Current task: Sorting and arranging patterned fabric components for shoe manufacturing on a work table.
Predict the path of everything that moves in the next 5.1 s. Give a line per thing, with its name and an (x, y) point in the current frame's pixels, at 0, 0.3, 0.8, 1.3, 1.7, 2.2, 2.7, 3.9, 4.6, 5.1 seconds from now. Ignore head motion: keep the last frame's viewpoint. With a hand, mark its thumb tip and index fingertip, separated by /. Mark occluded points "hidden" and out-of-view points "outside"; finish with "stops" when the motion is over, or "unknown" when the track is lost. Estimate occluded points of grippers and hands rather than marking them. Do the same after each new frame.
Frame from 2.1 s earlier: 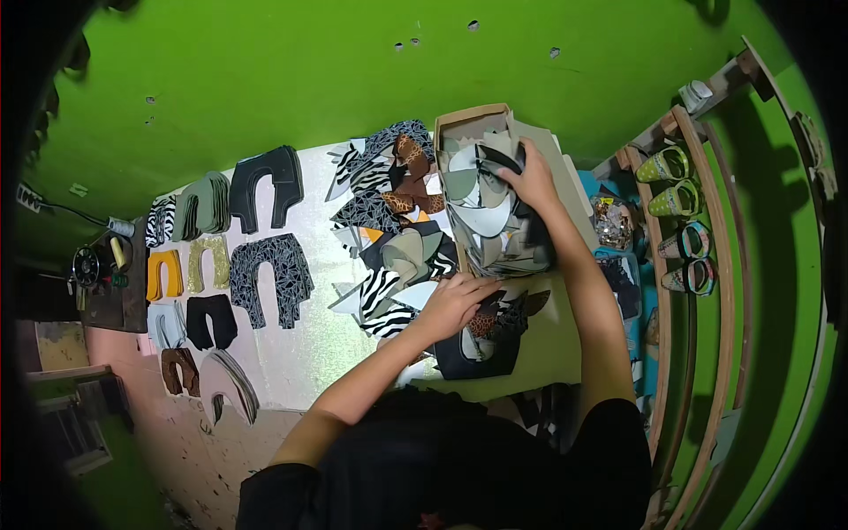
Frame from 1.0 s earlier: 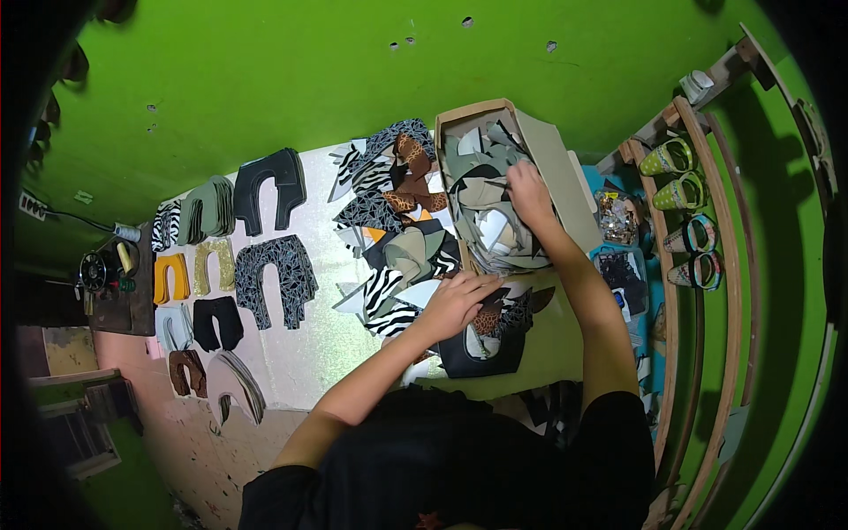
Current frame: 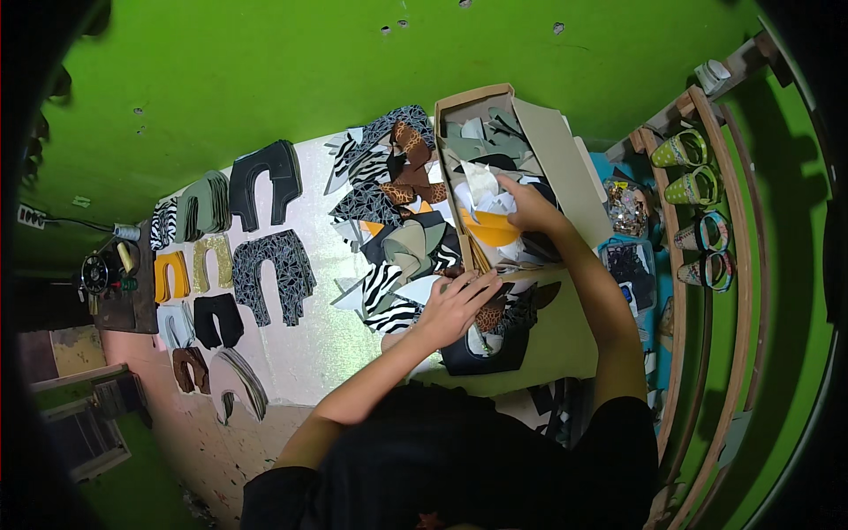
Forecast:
leopard-print U-shaped fabric piece: hidden hidden hidden hidden hidden (380, 199) (380, 199) (380, 199) (402, 195) (333, 206)
bunch of grey-black patterned fabric scraps: (366, 204) (366, 204) (366, 204) (378, 166) (373, 173) (532, 161) (470, 159) (521, 163) (505, 173) (513, 182)
pale blue curved fabric scrap: hidden hidden hidden hidden hidden (338, 193) (428, 157) (438, 129) stops
left hand: (475, 310)/(499, 281) (474, 310)/(497, 280) (476, 311)/(499, 280) (386, 231)/(380, 205) (382, 233)/(363, 205) (341, 209)/(340, 205) (428, 180)/(416, 161) (481, 217)/(470, 198) (392, 207)/(380, 188) (342, 210)/(333, 213)
right hand: (514, 217)/(499, 179) (517, 198)/(507, 164) (504, 193)/(508, 169) (378, 181)/(380, 139) (407, 174)/(403, 159) (537, 137)/(546, 129) (529, 194)/(532, 192) (551, 170)/(557, 164) (520, 178)/(532, 146) (436, 206)/(435, 186)

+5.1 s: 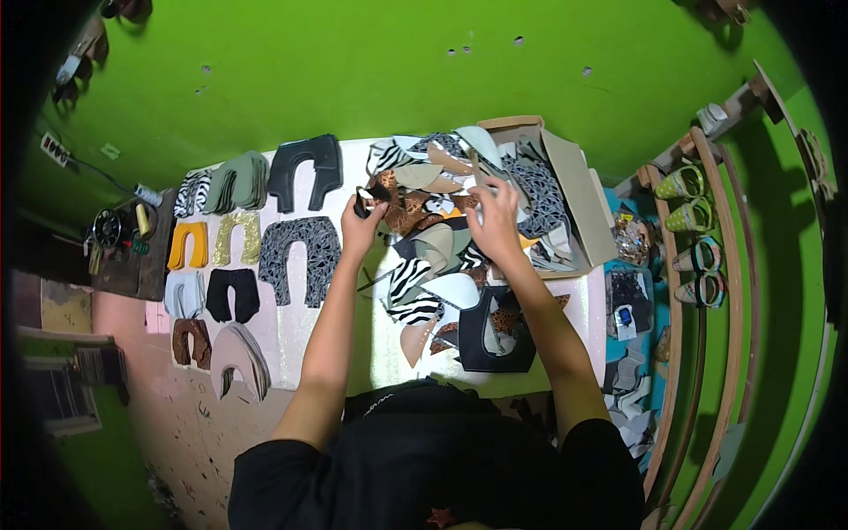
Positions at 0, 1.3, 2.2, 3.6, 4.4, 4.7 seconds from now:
leopard-print U-shaped fabric piece: (376, 199) (355, 305) (347, 331) (303, 357) (280, 351) (279, 352)
left hand: (383, 204)/(374, 205) (358, 311)/(355, 301) (335, 309)/(350, 313) (290, 309)/(330, 328) (277, 349)/(299, 357) (279, 366)/(300, 370)
right hand: (472, 210)/(475, 192) (494, 206)/(493, 189) (409, 325)/(412, 319) (294, 357)/(288, 333) (303, 340)/(306, 334) (286, 341)/(285, 327)

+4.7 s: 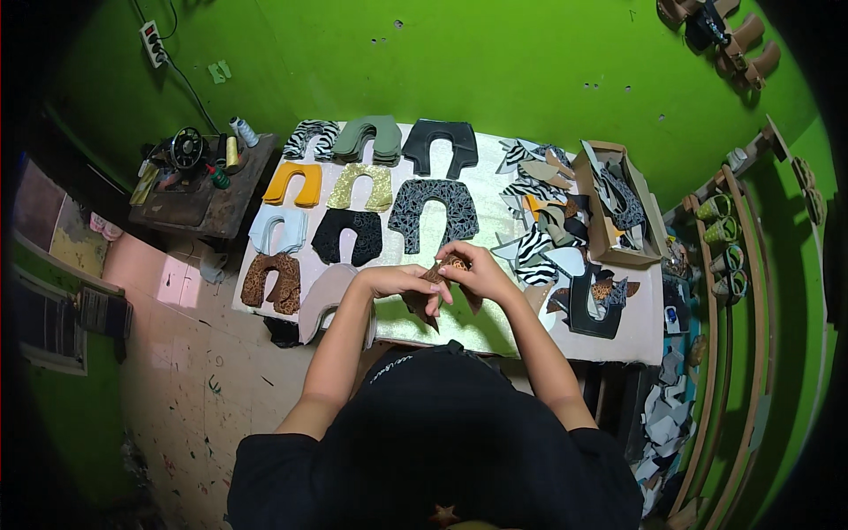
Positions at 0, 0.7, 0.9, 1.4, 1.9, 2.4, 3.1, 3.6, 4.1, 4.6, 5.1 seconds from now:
leopard-print U-shaped fabric piece: (436, 278) (398, 281) (378, 276) (301, 263) (279, 274) (279, 274) (273, 275) (274, 276) (275, 276) (268, 277) (264, 283)
left hand: (440, 289)/(449, 302) (397, 285)/(420, 303) (368, 269)/(400, 287) (278, 281)/(286, 278) (259, 278)/(257, 276) (264, 284)/(259, 279) (292, 280)/(285, 276) (284, 277)/(281, 278) (283, 280)/(281, 283) (295, 280)/(279, 260) (316, 254)/(297, 240)
right hand: (443, 269)/(441, 258) (409, 270)/(414, 273) (402, 252)/(408, 254) (321, 244)/(322, 240) (291, 261)/(302, 259) (288, 273)/(307, 266) (293, 274)/(309, 270) (291, 278)/(297, 282) (288, 285)/(304, 268) (296, 281)/(306, 266) (417, 255)/(418, 249)

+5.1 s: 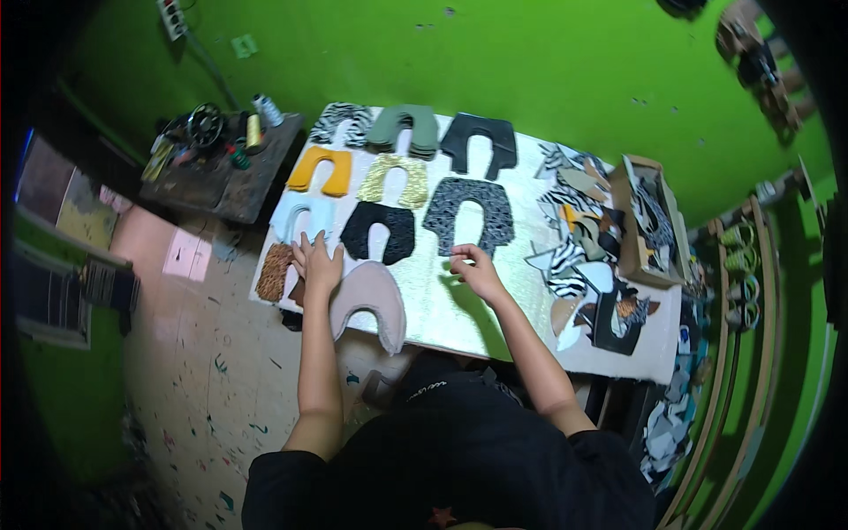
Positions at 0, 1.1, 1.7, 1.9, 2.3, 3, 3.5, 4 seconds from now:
leopard-print U-shaped fabric piece: hidden (601, 242) (618, 255) (596, 259) (570, 248) (565, 260) (550, 240) (558, 264)
yellow fabric scrap: hidden (575, 216) (575, 216) (575, 216) (575, 216) (597, 211) (597, 210) (586, 215)
black curved fabric piece: hidden hidden hidden hidden (586, 234) (611, 202) (629, 213) (610, 193)
left hand: (342, 250)/(322, 234) (584, 257)/(585, 244) (613, 240)/(613, 246) (597, 273)/(589, 278) (563, 246)/(556, 244) (561, 272)/(563, 267) (544, 217)/(555, 233) (565, 258)/(570, 259)
right hand: (451, 260)/(451, 253) (595, 259)/(611, 249) (615, 258)/(622, 252) (607, 251)/(610, 245) (591, 235)/(594, 230) (624, 210)/(629, 213) (638, 204)/(640, 207) (595, 268)/(602, 260)

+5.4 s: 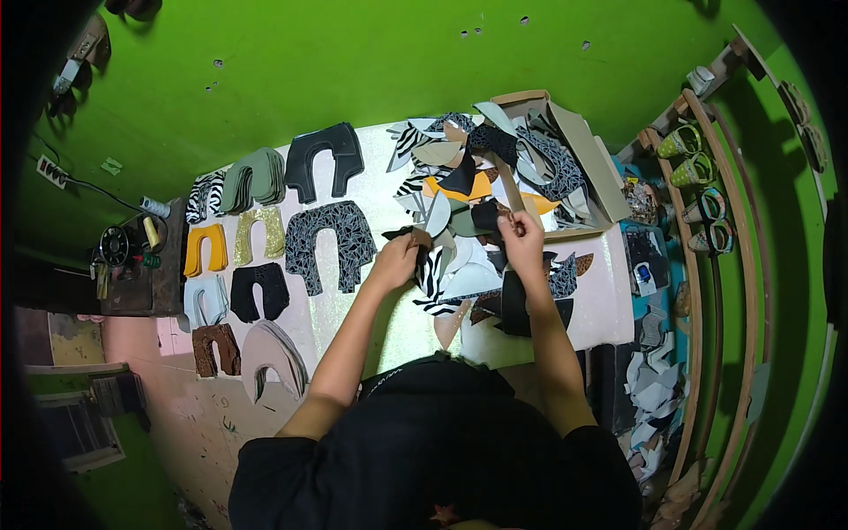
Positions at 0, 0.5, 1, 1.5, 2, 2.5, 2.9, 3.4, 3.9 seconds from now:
leopard-print U-shaped fabric piece: (413, 246) (420, 282) (406, 303) (362, 306) (364, 333) (360, 334) (320, 333) (284, 337) (257, 335)
small leopard-print fabric piece: (510, 224) (511, 255) (439, 278) (411, 303) (399, 344) (398, 337) hidden hidden hidden
left hand: (414, 245)/(417, 243) (399, 256)/(425, 262) (394, 279)/(423, 286) (353, 290)/(373, 287) (347, 299)/(379, 321) (354, 339)/(377, 345) (317, 320)/(331, 304) (276, 334)/(275, 308) (242, 339)/(259, 332)
right hand: (500, 221)/(505, 226) (512, 238)/(505, 244) (438, 263)/(435, 264) (411, 326)/(420, 276) (364, 327)/(368, 315) (365, 323)/(360, 307) (327, 341)/(323, 314) (305, 341)/(293, 342) (272, 335)/(263, 332)

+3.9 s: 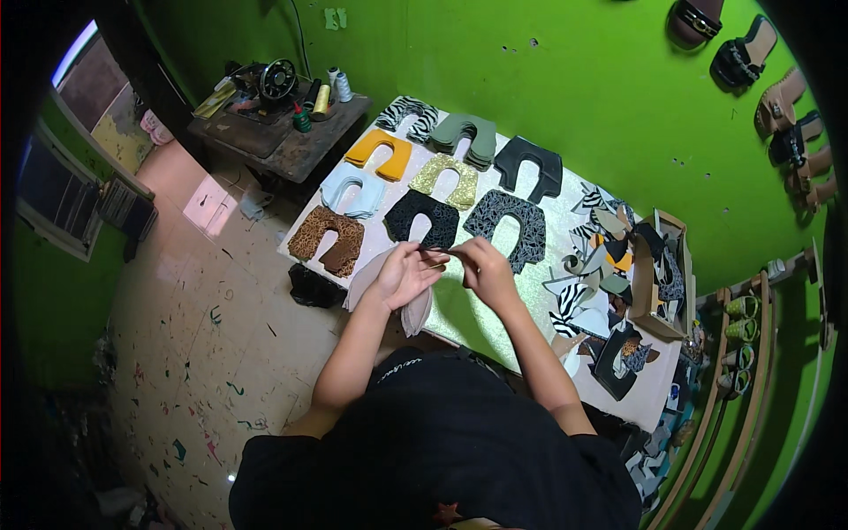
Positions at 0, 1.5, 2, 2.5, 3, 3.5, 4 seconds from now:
leopard-print U-shaped fabric piece: (436, 252) (330, 233) (322, 237) stops
left hand: (416, 245)/(437, 251) (310, 221)/(309, 215) (367, 195)/(364, 184) (554, 263)/(556, 254) (563, 271)/(569, 262) (584, 290)/(583, 278) (570, 297)/(578, 290)
right hand: (464, 260)/(459, 252) (348, 240)/(355, 233) (400, 247)/(409, 235) (568, 276)/(580, 270) (606, 252)/(613, 244) (601, 238)/(608, 233) (623, 250)/(621, 248)

